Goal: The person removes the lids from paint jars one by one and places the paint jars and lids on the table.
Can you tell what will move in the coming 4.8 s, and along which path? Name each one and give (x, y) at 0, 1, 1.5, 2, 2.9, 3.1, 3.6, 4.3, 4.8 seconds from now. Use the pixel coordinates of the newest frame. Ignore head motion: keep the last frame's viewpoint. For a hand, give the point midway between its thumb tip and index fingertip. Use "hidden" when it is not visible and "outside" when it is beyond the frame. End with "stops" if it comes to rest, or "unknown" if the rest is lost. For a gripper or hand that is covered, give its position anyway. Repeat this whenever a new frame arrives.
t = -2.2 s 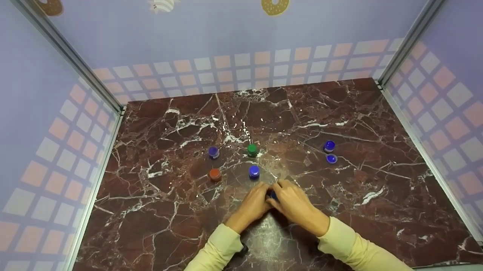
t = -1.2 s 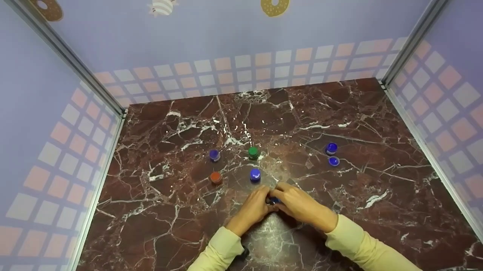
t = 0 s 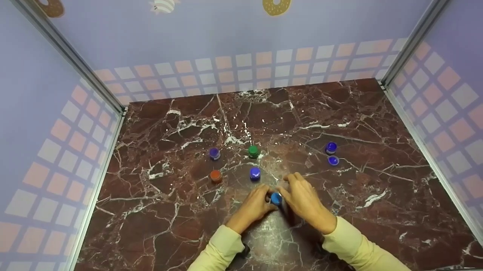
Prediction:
right hand: (279, 181) (273, 194) (272, 198) (273, 198) (275, 190) (272, 191) (272, 193) (271, 199) (274, 200)

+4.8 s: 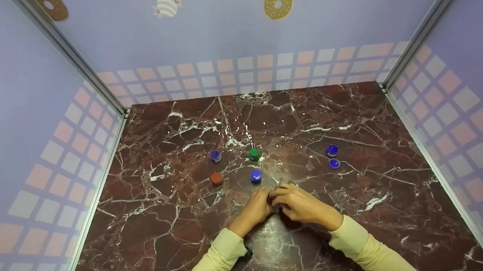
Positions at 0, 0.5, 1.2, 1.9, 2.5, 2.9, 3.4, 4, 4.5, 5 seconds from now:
right hand: (275, 202) (282, 181) (276, 189) (273, 197) (272, 199) (272, 200) (276, 190) (275, 190) (271, 195) (270, 198)

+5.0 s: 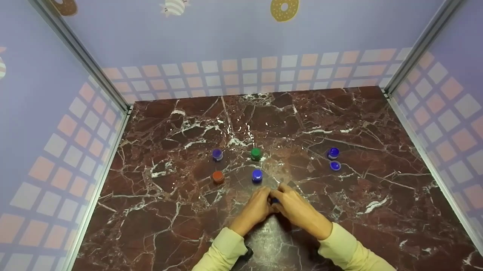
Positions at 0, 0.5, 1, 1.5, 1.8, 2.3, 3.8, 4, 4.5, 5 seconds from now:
light blue jar lid: (275, 200) (277, 204) (279, 202) (277, 201) (276, 198) (275, 198) (281, 199) (284, 197) (291, 196) (298, 197)
right hand: (270, 198) (272, 201) (271, 199) (278, 184) (274, 192) (273, 197) (278, 195) (281, 195) (288, 193) (294, 193)

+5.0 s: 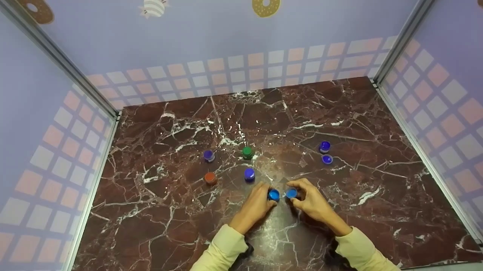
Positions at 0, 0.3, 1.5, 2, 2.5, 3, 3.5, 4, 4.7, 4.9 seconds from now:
light blue paint jar: (273, 195) (277, 192) (291, 173) (294, 163) (298, 156) (300, 151) (301, 148) stops
light blue jar lid: (291, 193) (294, 193) (305, 192) (308, 185) (308, 180) (307, 175) (306, 170) (305, 164) stops
left hand: (271, 193) (275, 189) (289, 171) (293, 162) (297, 154) (299, 149) stops
right hand: (287, 190) (290, 189) (298, 189) (303, 182) (304, 176) (303, 171) (301, 167) (301, 161) stops

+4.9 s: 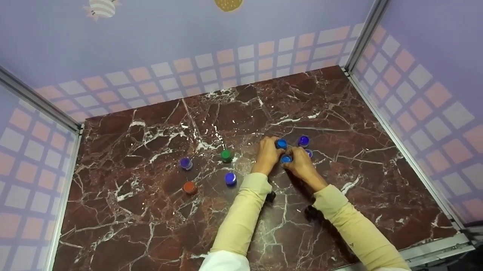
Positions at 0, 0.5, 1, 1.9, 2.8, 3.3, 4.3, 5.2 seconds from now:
dark blue paint jar: (230, 179) (230, 179) (230, 179) (230, 179) (230, 179) (230, 178) (236, 185) (245, 197)
left hand: (279, 142) (275, 142) (270, 142) (258, 151) (224, 164) (231, 173) (237, 182) (246, 194)
right hand: (283, 158) (282, 159) (282, 159) (281, 158) (281, 158) (282, 158) (283, 157) (258, 183)

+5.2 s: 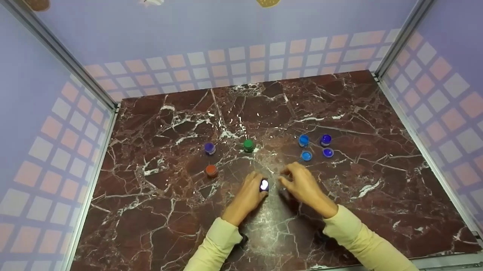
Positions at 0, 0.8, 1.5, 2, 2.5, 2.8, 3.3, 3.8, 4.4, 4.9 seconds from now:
right hand: (278, 173) (262, 184) (260, 183) (259, 188) (262, 191) (265, 177) (263, 180) (260, 185) (259, 189) (264, 177)

